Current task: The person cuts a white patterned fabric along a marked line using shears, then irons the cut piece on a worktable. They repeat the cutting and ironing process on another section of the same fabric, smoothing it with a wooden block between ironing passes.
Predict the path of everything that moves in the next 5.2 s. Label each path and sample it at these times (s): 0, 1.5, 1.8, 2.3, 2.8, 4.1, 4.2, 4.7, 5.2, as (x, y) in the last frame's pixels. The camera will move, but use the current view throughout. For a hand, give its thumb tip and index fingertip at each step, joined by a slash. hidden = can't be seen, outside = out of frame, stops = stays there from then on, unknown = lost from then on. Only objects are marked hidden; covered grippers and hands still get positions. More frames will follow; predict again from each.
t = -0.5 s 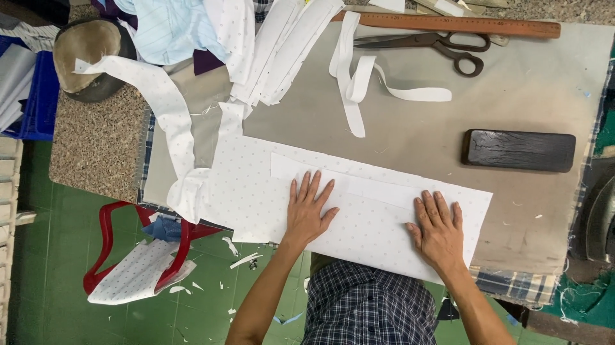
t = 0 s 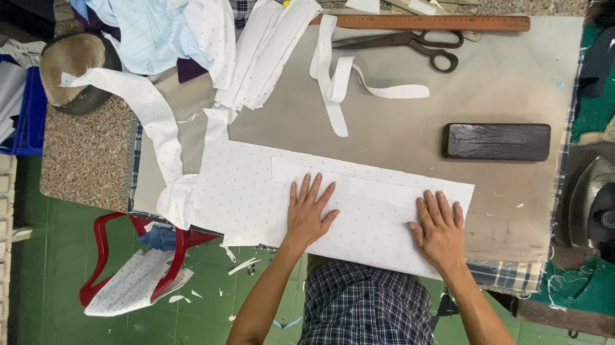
left hand: (340, 210)/(335, 184) (337, 208)/(333, 185) (330, 210)/(327, 186) (241, 193)/(237, 173) (239, 193)/(234, 174) (266, 210)/(268, 196) (266, 210)/(269, 196) (281, 279)/(286, 261) (338, 316)/(375, 340)
right hand: (409, 223)/(417, 199) (363, 221)/(367, 197) (353, 219)/(356, 196) (353, 218)/(356, 196) (355, 217)/(358, 195) (354, 218)/(356, 196) (354, 218)/(357, 195) (352, 219)/(354, 196) (358, 221)/(365, 198)

